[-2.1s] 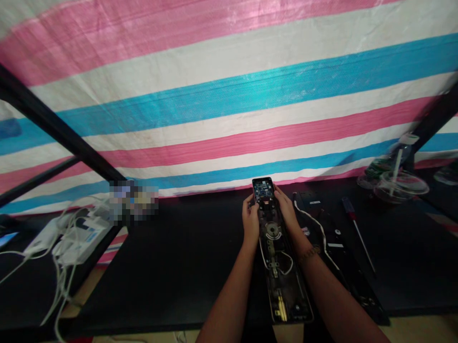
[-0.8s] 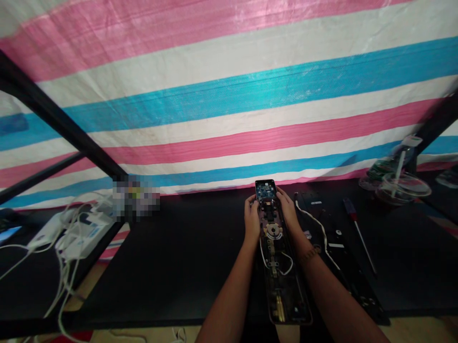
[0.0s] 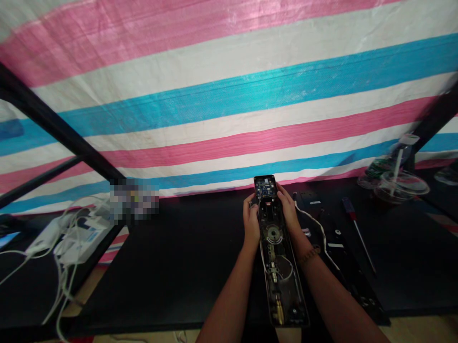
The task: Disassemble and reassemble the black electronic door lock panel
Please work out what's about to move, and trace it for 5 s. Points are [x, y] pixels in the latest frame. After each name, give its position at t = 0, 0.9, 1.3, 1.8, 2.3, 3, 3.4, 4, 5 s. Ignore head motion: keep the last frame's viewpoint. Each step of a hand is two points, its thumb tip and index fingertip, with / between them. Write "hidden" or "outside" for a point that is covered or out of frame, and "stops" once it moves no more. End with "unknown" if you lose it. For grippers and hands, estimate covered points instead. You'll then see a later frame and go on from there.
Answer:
right hand: [278, 192]/[275, 183] [272, 195]/[270, 191] [273, 195]/[271, 193] [276, 194]/[273, 189] [279, 193]/[276, 184] [273, 194]/[270, 190] [273, 194]/[270, 192] [278, 193]/[275, 187] [279, 192]/[275, 184]

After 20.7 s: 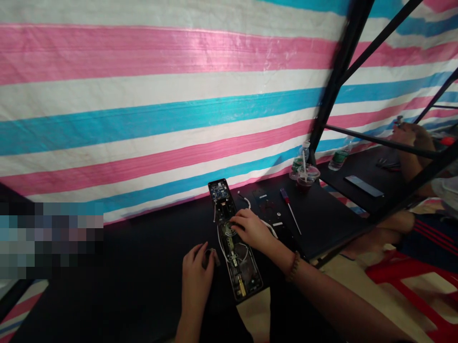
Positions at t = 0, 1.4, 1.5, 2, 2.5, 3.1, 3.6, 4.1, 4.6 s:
small square metal plate: [213, 257] [233, 230] [232, 234] stops
white connector cable: [265, 223] [251, 210] [260, 220] [259, 214] [259, 217] [263, 226] [260, 228] [262, 226] [253, 214]
left hand: [213, 254]/[210, 245] [233, 231]/[232, 222] [230, 236]/[224, 224] [225, 244]/[220, 237] stops
right hand: [233, 227]/[229, 225] [253, 215]/[248, 214] [247, 203]/[245, 202] [237, 189]/[235, 193] [229, 200]/[229, 201] [226, 197]/[228, 199] [226, 197]/[227, 199] [225, 197]/[227, 200] [208, 218]/[217, 218]

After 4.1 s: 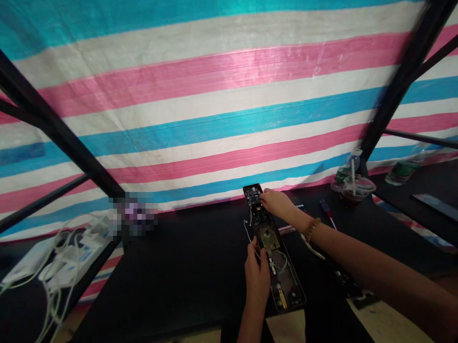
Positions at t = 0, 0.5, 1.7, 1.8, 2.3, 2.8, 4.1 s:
white connector cable: [301, 235] [291, 221] hidden hidden hidden hidden hidden
right hand: [262, 200]/[263, 202] [246, 218]/[254, 219] [255, 218]/[254, 221] stops

